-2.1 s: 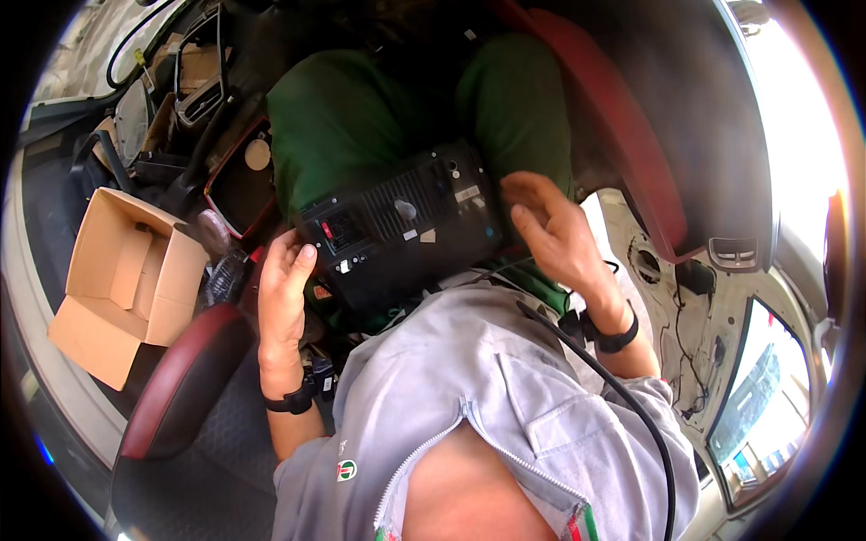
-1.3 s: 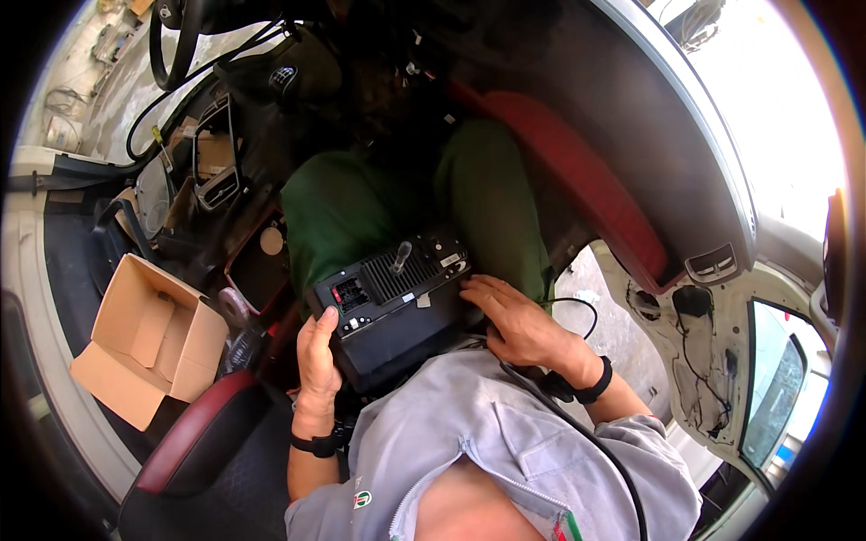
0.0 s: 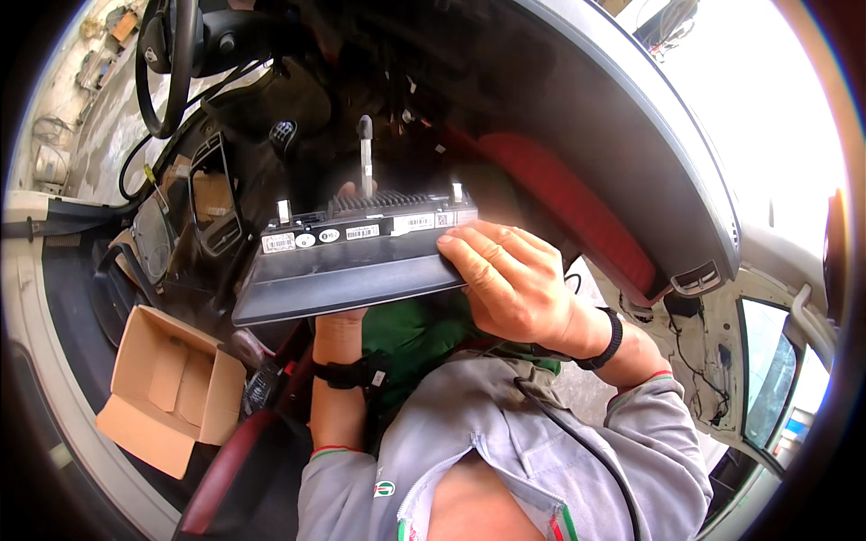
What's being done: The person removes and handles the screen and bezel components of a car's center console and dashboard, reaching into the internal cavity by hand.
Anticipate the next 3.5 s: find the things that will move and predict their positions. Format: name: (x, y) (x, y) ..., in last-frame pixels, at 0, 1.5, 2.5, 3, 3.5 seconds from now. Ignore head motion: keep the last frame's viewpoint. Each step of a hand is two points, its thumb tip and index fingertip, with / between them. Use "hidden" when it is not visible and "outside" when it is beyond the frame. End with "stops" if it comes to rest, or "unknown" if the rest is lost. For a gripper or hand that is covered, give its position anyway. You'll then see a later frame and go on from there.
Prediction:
black touchscreen head unit: (359, 254) (387, 21) (394, 2) (383, 15) outside
left hand: (308, 224)/(347, 192) (307, 39)/(363, 48) (353, 31)/(396, 44) (334, 39)/(367, 40) (336, 19)/(384, 23)
right hand: (471, 274)/(453, 240) (473, 52)/(512, 30) (472, 36)/(515, 27) (469, 43)/(498, 30) (477, 45)/(483, 24)

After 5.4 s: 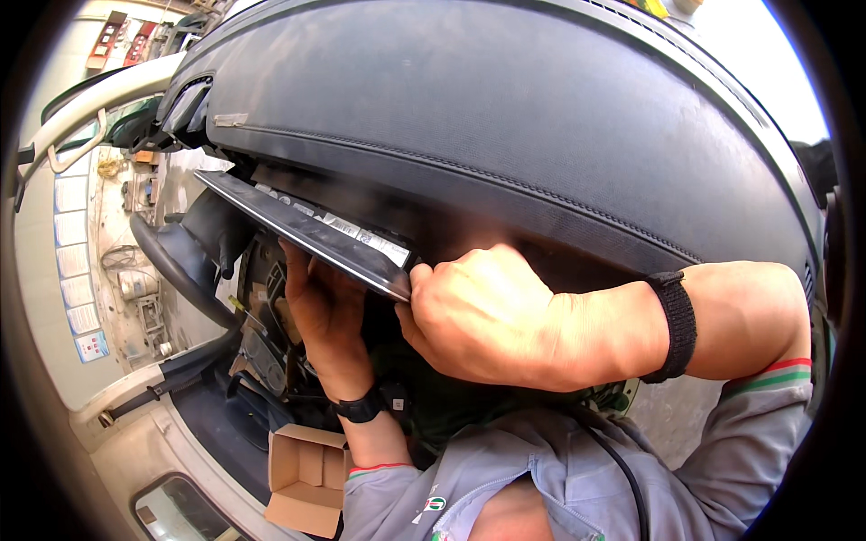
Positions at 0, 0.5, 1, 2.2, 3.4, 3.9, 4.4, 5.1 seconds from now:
black touchscreen head unit: (309, 233) (307, 236) (318, 220) (334, 326) (425, 473) (391, 472) (364, 429) (334, 419)
black and silver mounting bracket: hidden hidden hidden (338, 253) (421, 379) (434, 388) (455, 386) (503, 368)
left hand: (279, 246)/(313, 215) (286, 249)/(312, 222) (298, 243)/(331, 219) (335, 301)/(348, 270) (393, 467)/(406, 439) (377, 468)/(378, 452) (343, 453)/(348, 426) (321, 435)/(319, 421)
right hand: (415, 306)/(448, 306) (418, 315)/(443, 303) (416, 306)/(464, 300) (440, 398)/(368, 364) (445, 435)/(412, 403) (445, 434)/(433, 401) (467, 426)/(466, 408) (503, 405)/(506, 386)

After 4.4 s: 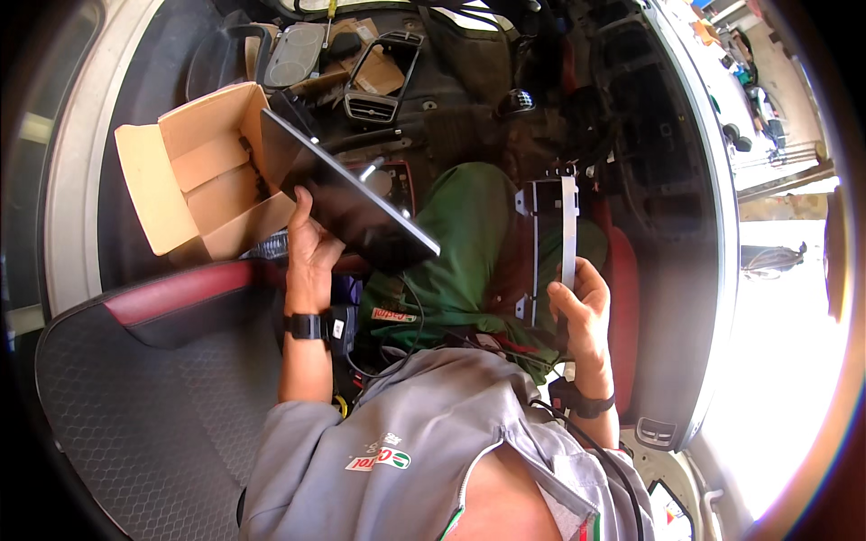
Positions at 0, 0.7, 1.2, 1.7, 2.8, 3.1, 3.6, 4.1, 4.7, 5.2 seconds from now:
black touchscreen head unit: (349, 196) (332, 155) (278, 311) (305, 365) (324, 367) hidden hidden hidden hidden hidden
black and silver mounting bracket: (548, 250) (582, 276) (559, 249) (544, 238) (553, 241) (565, 227) (620, 158) (640, 131) (647, 112) (646, 130)
left hand: (296, 189)/(330, 177) (307, 147)/(304, 140) (271, 321)/(250, 307) (292, 367)/(274, 351) (317, 365)/(288, 368) (438, 269)/(423, 252) (605, 153)/(605, 173) (625, 109)/(628, 125) (634, 115)/(632, 132) (631, 121)/(629, 138)
right hand: (552, 283)/(557, 270) (582, 295)/(585, 286) (571, 272)/(570, 259) (552, 277)/(555, 261) (572, 286)/(570, 272) (578, 272)/(575, 255) (652, 205)/(658, 188) (728, 143)/(725, 142) (685, 158)/(702, 128) (685, 168)/(696, 117)

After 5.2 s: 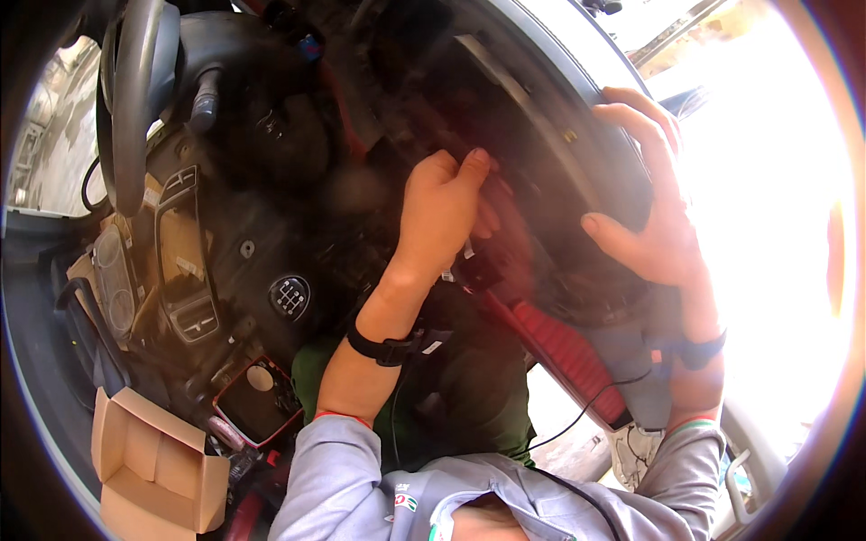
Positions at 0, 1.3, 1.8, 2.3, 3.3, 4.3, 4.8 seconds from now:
black and silver mounting bracket: (511, 149) (529, 151) (491, 147) (477, 134) (461, 146) (482, 155) (499, 151)
left hand: (481, 153)/(489, 174) (490, 156)/(489, 184) (482, 153)/(474, 167) (558, 258)/(535, 176) (574, 253)/(568, 238) (575, 248)/(568, 229) (582, 253)/(576, 226)
right hand: (604, 214)/(607, 113) (592, 229)/(614, 118) (586, 201)/(602, 97) (592, 213)/(618, 106) (635, 108)/(618, 99) (612, 100)/(604, 88) (615, 101)/(607, 86)

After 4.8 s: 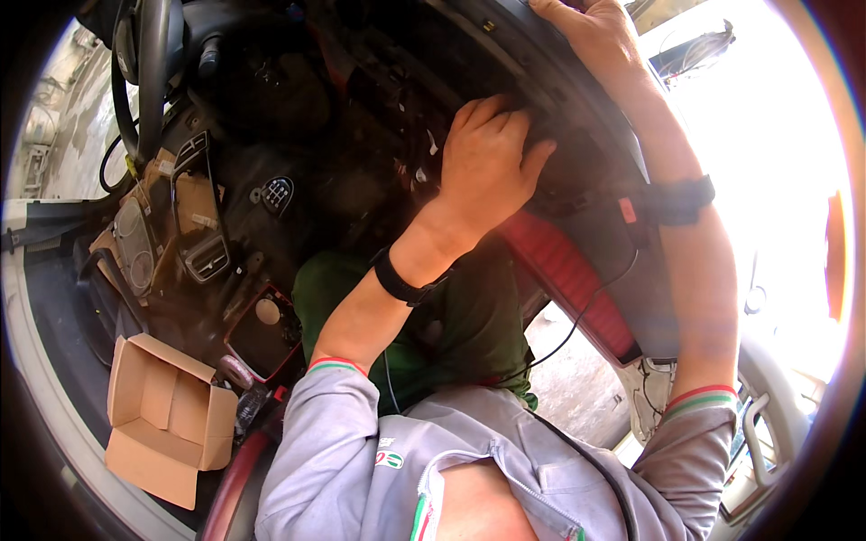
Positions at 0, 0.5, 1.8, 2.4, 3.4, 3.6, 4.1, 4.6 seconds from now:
dashboard bezel with air vents: (198, 207) (198, 207) (198, 207) (200, 203) (186, 218) (180, 239) (234, 259) (396, 362)
left hand: (543, 142)/(533, 118) (530, 154)/(519, 121) (234, 256)/(220, 265) (196, 261)/(201, 262) (171, 291)/(175, 283) (179, 320)/(183, 309) (221, 402)/(217, 361) (224, 421)/(221, 358)
right hand: (541, 0)/outside (542, 1)/outside outside outside outside outside (557, 32)/(522, 18) (596, 328)/(567, 272)

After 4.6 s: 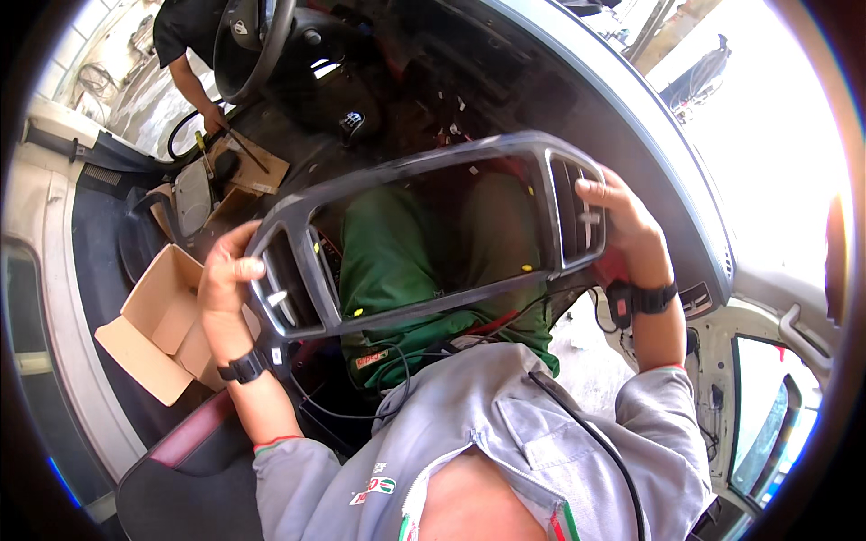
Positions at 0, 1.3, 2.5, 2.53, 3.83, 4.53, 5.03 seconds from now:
dashboard bezel with air vents: (426, 237) (565, 142) (470, 66) (470, 66) (455, 73) (344, 203) (373, 153)
left hand: (257, 268)/(276, 222) (448, 111)/(433, 104) (443, 71)/(454, 72) (443, 70)/(454, 71) (422, 85)/(429, 75) (311, 171)/(316, 196) (319, 145)/(331, 166)
right hand: (581, 180)/(558, 165) (682, 259)/(666, 234) (560, 114)/(579, 102) (559, 113)/(579, 102) (535, 140)/(562, 105) (440, 176)/(446, 151) (500, 165)/(464, 153)

